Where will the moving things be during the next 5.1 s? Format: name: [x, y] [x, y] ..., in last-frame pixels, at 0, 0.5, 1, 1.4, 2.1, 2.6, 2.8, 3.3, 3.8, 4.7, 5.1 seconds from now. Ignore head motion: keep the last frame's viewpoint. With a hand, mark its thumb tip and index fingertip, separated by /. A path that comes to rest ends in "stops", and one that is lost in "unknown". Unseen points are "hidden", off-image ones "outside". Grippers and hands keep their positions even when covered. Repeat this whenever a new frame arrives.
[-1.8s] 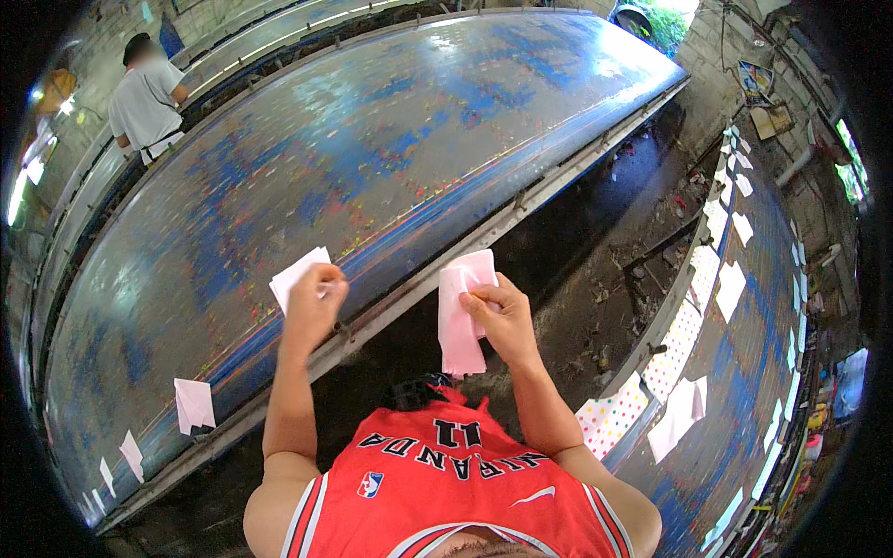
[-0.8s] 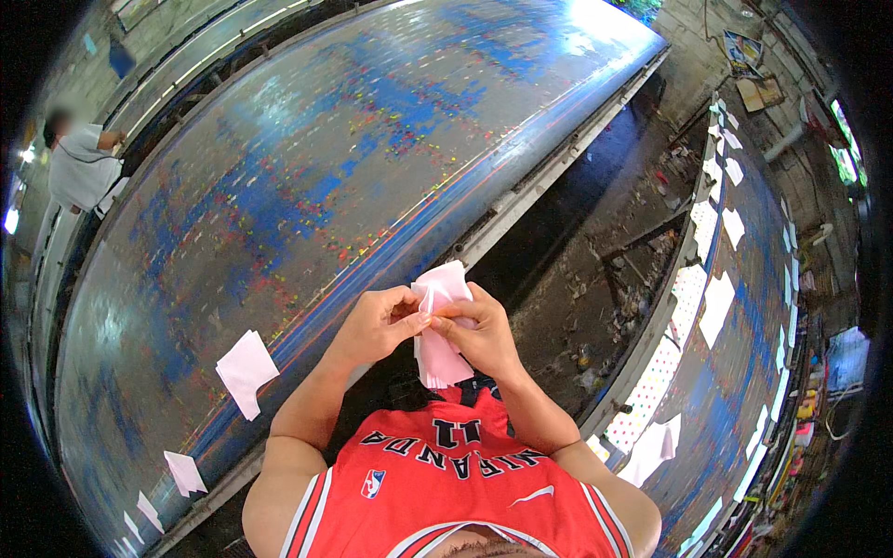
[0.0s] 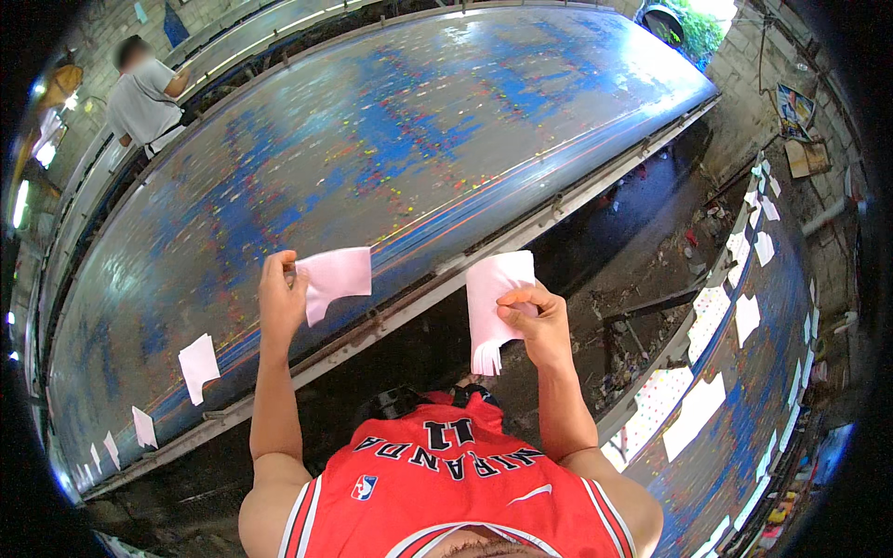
stack of pale pink fabric pieces: [497, 304] [560, 309] [593, 292] [586, 235] [575, 166] [582, 158] [582, 156] [584, 158] [588, 159] stops
left hand: [310, 269]/[303, 259] [528, 328]/[545, 279] [529, 304]/[537, 286] [527, 218]/[523, 213] [535, 165]/[520, 160] [551, 161]/[535, 151] [552, 163]/[537, 153] [560, 166]/[545, 153] [579, 165]/[570, 167] [575, 167]/[569, 173] [582, 163]/[578, 169]
right hand: [496, 311]/[502, 304] [617, 297]/[623, 240] [659, 275]/[668, 254] [646, 228]/[650, 214] [618, 155]/[623, 146] [561, 167]/[567, 166] [559, 168]/[568, 166] [571, 165]/[572, 168] [582, 166]/[577, 173] [581, 168]/[581, 158] [585, 164]/[586, 150]

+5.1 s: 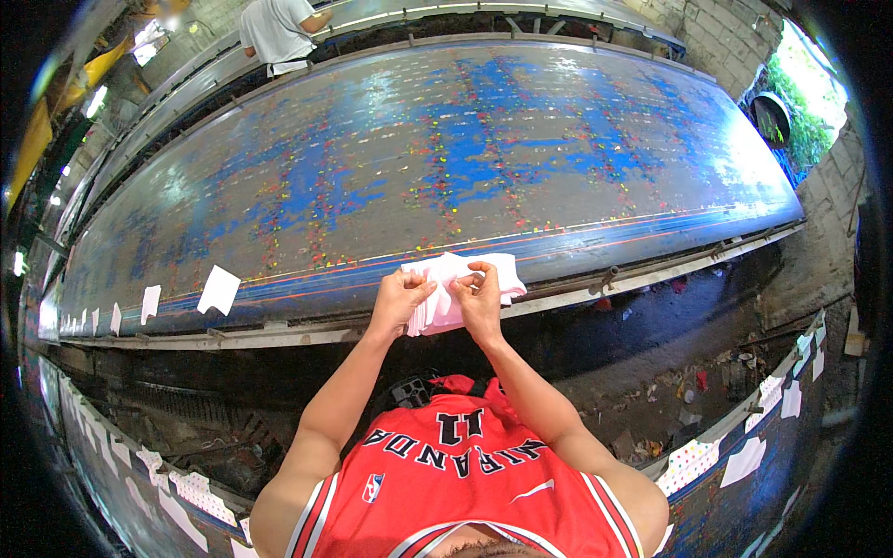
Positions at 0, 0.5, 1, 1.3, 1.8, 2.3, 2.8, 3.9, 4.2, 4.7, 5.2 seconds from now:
stack of pale pink fabric pieces: [460, 289] [465, 293] [461, 293] [455, 290] [439, 291] [267, 323] [241, 317] [542, 324] [578, 319] [613, 269] [621, 260]
wide pale pink fabric cutout: hidden hidden hidden hidden hidden [551, 259] [388, 283] stops
left hand: [435, 284]/[430, 289] [440, 288]/[441, 294] [429, 287]/[434, 292] [426, 287]/[428, 289] [412, 290]/[412, 292] [225, 318]/[237, 309] [205, 316]/[215, 316] [478, 283]/[479, 284] [519, 289]/[519, 292] [585, 253]/[582, 255] [611, 250]/[607, 232]
right hand: [453, 284]/[468, 266] [454, 289]/[471, 268] [449, 284]/[458, 269] [430, 291]/[447, 264] [451, 278]/[465, 256] [559, 235]/[567, 218] [339, 284]/[340, 268] [600, 329]/[602, 318] [632, 314]/[637, 302] [607, 272]/[612, 255] [615, 252]/[612, 244]

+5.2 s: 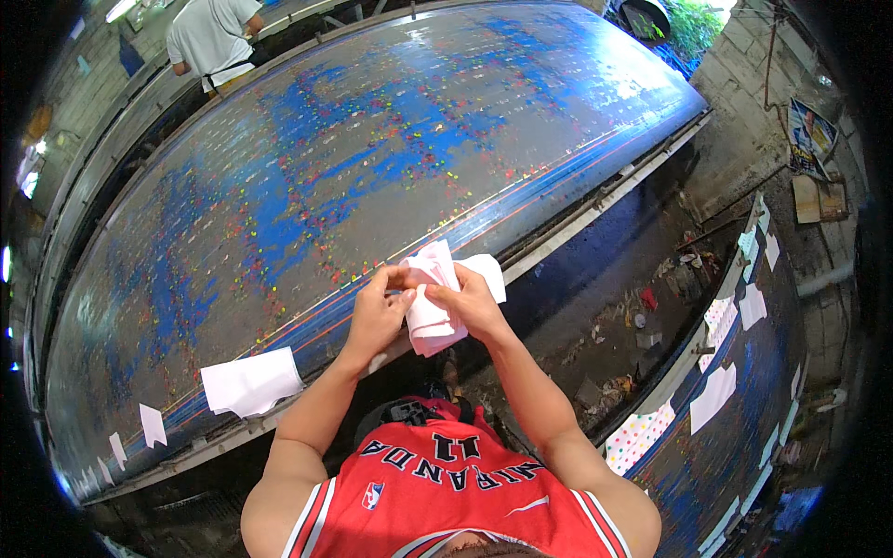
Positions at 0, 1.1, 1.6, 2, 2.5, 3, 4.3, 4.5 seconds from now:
stack of pale pink fabric pieces: [440, 294] [431, 281] [441, 267] [445, 277] [445, 272] [449, 273] [596, 171] [609, 169]
left hand: [418, 293]/[411, 270] [413, 278]/[404, 280] [423, 270]/[416, 252] [438, 282]/[428, 253] [441, 276]/[427, 273] [431, 271]/[424, 270] [588, 185]/[577, 179] [608, 179]/[595, 175]
right hand: [429, 289]/[428, 275] [431, 265]/[426, 252] [448, 252]/[438, 238] [450, 264]/[442, 251] [452, 261]/[442, 249] [449, 260]/[439, 247] [600, 158]/[593, 153] [610, 162]/[603, 157]

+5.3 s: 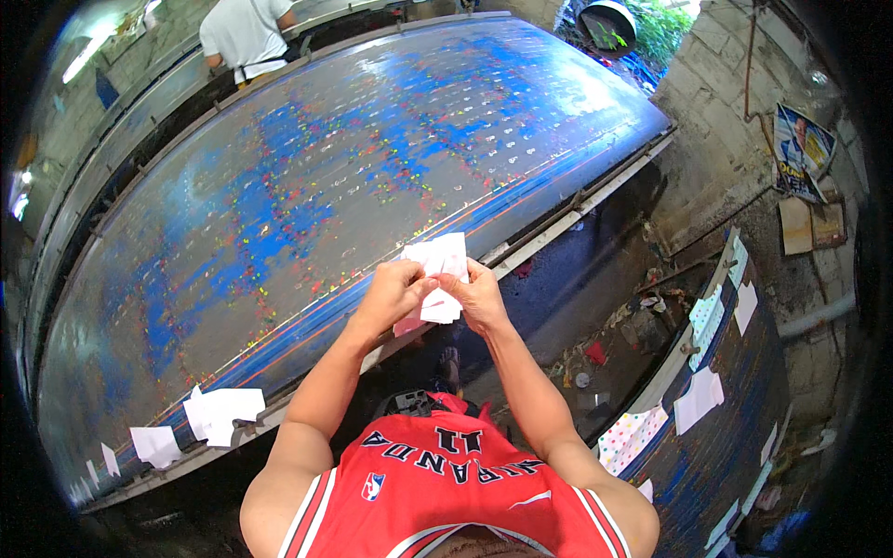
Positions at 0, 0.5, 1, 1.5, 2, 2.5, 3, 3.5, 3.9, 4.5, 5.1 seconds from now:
stack of pale pink fabric pieces: [434, 278] [433, 262] [451, 238] [471, 234] [536, 196] [622, 174] [646, 173] [628, 168] [602, 164] [610, 150] [670, 152]
wide pale pink fabric cutout: hidden hidden [397, 283] [380, 295] stops
wide pale pink fabric cutout: hidden hidden hidden hidden hidden hidden hidden hidden hidden [580, 175] [549, 178]
left hand: [434, 285]/[423, 281] [420, 265]/[415, 269] [363, 280]/[359, 287] [471, 246]/[450, 246] [521, 198]/[512, 183] [612, 180]/[597, 156] [644, 177]/[641, 164] [627, 170]/[618, 171] [593, 165]/[589, 168] [580, 145]/[574, 148] [548, 169]/[538, 164]
right hand: [442, 274]/[439, 264] [433, 254]/[430, 248] [457, 226]/[448, 221] [477, 226]/[469, 220] [549, 187]/[535, 184] [629, 170]/[618, 164] [647, 170]/[636, 165] [628, 165]/[617, 158] [603, 156]/[595, 148] [619, 147]/[616, 146] [678, 148]/[676, 145]

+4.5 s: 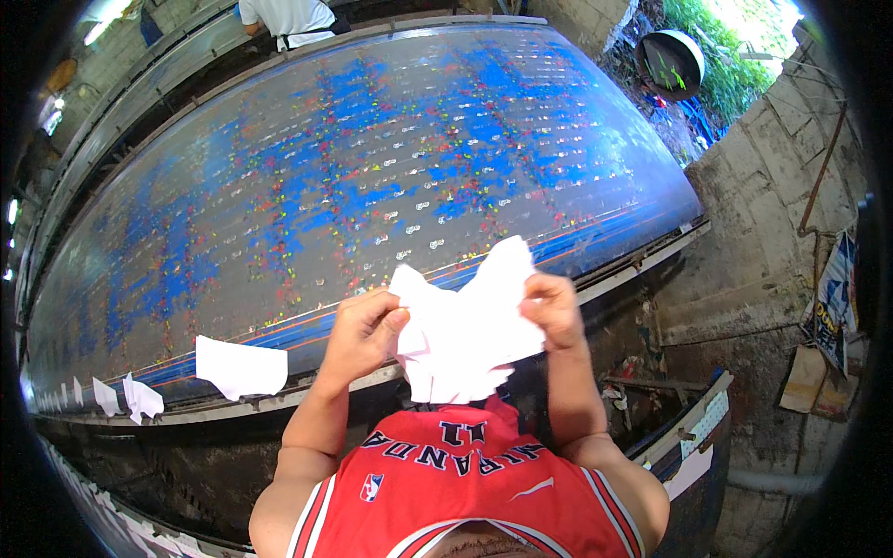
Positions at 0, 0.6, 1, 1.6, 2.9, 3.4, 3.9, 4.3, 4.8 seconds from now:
stack of pale pink fabric pieces: [498, 310] [655, 293] [662, 308] [686, 296] [721, 236] [701, 225] [716, 225] [747, 228] [757, 242]
wide pale pink fabric cutout: [435, 332] [441, 291] [434, 293] stops
wide pale pink fabric cutout: hidden hidden hidden hidden [645, 232] [619, 229] stops
left hand: [409, 314]/[404, 312] [415, 297]/[404, 286] [667, 319]/[652, 307] [675, 295]/[688, 284] [668, 203]/[662, 204] [651, 216]/[647, 201] [701, 227]/[698, 217] [718, 226]/[713, 222] [709, 208]/[707, 210]
right hand: [518, 309]/[518, 301] [671, 291]/[671, 284] [662, 315]/[661, 309] [689, 297]/[692, 281] [741, 233]/[740, 224] [716, 223]/[717, 215] [729, 223]/[729, 216] [756, 229]/[755, 224] [764, 240]/[765, 234]

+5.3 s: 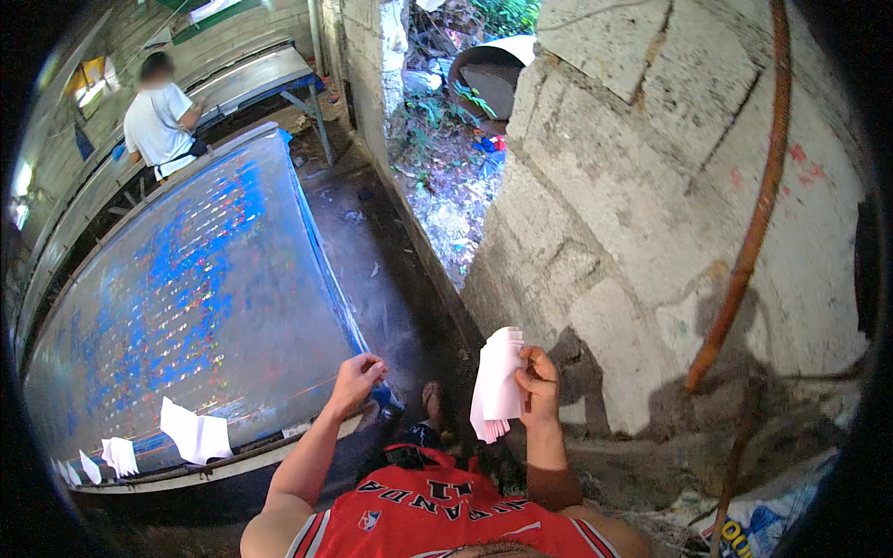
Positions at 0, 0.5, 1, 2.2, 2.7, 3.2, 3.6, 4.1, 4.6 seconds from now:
stack of pale pink fabric pieces: [498, 382] [421, 266] [411, 239] [329, 158] [311, 169] [278, 150] [278, 124] [290, 95] [298, 83]
left hand: [381, 365]/[384, 368] [382, 356]/[381, 364] [362, 346]/[368, 353] [294, 241]/[294, 246] [293, 252]/[295, 257] [290, 254]/[293, 258] [269, 184]/[270, 188] [286, 98]/[279, 99] [296, 84]/[284, 87]
right hand: [516, 373]/[522, 355] [445, 258]/[444, 243] [416, 220]/[413, 210] [332, 149]/[329, 140] [312, 160]/[307, 154] [274, 143]/[269, 145] [277, 115]/[274, 117] [291, 94]/[286, 92] [297, 81]/[294, 79]

